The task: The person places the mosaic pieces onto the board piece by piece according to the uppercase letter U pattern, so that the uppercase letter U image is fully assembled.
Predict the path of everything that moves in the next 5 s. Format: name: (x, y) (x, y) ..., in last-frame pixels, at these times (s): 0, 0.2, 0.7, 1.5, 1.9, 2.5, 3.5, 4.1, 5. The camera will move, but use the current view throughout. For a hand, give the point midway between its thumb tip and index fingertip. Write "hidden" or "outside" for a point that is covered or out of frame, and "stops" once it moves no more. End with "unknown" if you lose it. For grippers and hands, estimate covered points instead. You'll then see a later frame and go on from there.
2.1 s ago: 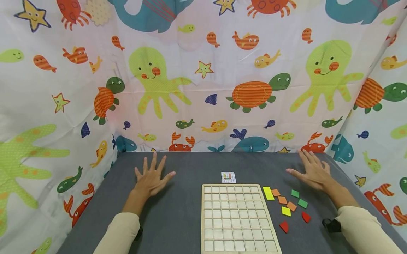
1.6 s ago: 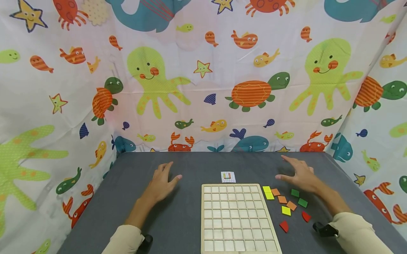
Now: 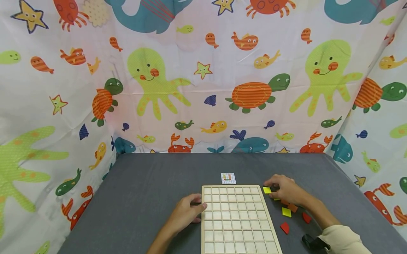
yellow square tile: (267, 190) (267, 191) (265, 190) (244, 190) (233, 190) (223, 195) (216, 197) stops
left hand: (207, 198) (207, 198) (207, 200) (205, 207) stops
right hand: (265, 190) (266, 191) (264, 191) (245, 189) (234, 189) (224, 195) (217, 197) (218, 197) (242, 193)

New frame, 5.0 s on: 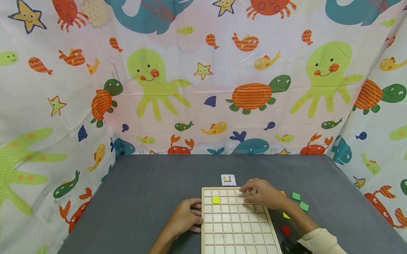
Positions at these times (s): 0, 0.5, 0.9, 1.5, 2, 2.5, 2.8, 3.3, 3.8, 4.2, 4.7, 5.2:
yellow square tile: (277, 198) (277, 198) (277, 198) (277, 198) (276, 199) (268, 198) (262, 199) (252, 200) (241, 201) (232, 203) (225, 205) (219, 206)
right hand: (242, 194) (258, 192) (267, 193) (276, 197) (275, 199) (266, 197) (261, 198) (252, 199) (241, 200) (233, 202) (224, 203) (220, 205)

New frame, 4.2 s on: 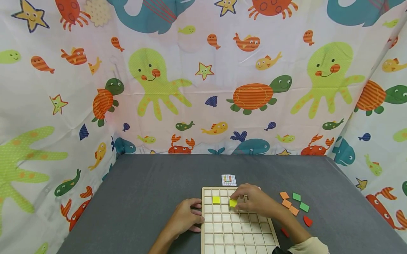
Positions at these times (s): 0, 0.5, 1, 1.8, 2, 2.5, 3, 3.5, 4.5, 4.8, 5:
yellow square tile: (233, 203) (225, 205) (219, 206) (218, 207) stops
right hand: (233, 202) (224, 203) (220, 205) (219, 206) (218, 206) (221, 205) (238, 202) (257, 202) (283, 209) (286, 211) (286, 213)

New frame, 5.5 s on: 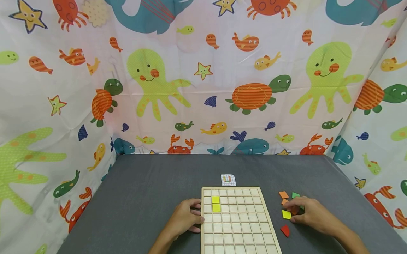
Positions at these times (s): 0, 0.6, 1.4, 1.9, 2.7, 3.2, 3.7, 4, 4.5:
yellow square tile: (287, 214) (284, 212) (258, 210) (240, 211) (222, 215) (219, 217) stops
right hand: (286, 213) (283, 212) (256, 209) (239, 210) (222, 214) (219, 217) (219, 216) (219, 216) (221, 213)

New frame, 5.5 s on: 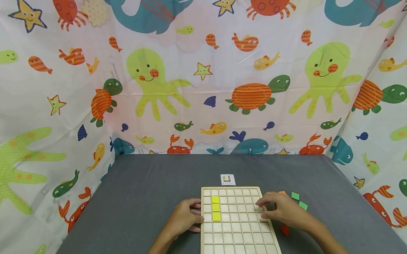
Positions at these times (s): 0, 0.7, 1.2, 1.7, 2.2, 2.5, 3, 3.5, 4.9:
red quarter-circle tile: (285, 230) (285, 230) (285, 230) (285, 231) (285, 231) (285, 229) (278, 223) (262, 220) (224, 222)
right hand: (258, 209) (275, 217) (281, 223) (284, 228) (284, 229) (284, 229) (276, 223) (260, 218) (223, 223)

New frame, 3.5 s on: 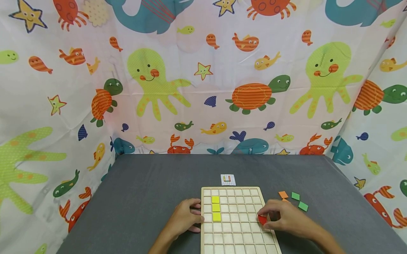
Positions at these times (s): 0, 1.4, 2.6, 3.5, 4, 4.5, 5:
red quarter-circle tile: (263, 220) (225, 222) (217, 226) stops
right hand: (260, 218) (223, 223) (217, 226) (233, 218) (252, 209) (272, 205) (289, 200)

